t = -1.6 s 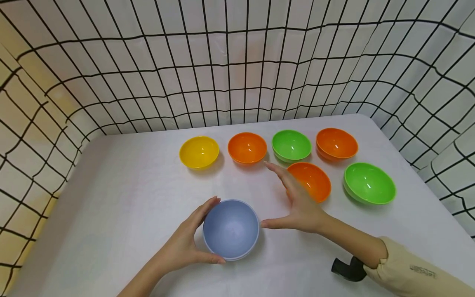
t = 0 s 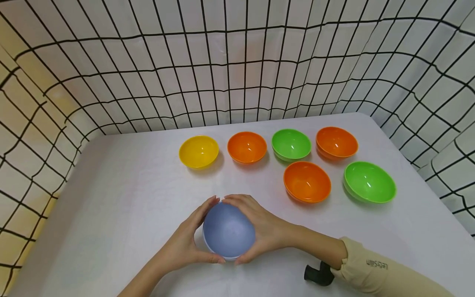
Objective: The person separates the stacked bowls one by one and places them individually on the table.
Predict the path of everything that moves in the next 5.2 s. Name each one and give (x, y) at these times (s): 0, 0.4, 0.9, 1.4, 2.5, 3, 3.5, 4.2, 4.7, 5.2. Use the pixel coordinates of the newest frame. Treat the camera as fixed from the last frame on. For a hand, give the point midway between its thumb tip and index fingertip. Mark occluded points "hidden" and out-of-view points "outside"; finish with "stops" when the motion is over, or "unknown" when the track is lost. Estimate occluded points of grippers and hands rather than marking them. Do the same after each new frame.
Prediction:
blue bowl: (231, 229) (231, 229) (231, 227) (237, 215) (256, 185) stops
right hand: (233, 230) (233, 231) (233, 230) (240, 215) (259, 185) stops

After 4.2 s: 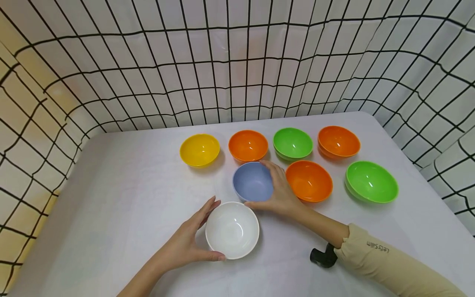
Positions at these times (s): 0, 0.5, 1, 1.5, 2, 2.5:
left hand: (223, 225) (223, 225) (226, 225) (231, 228) stops

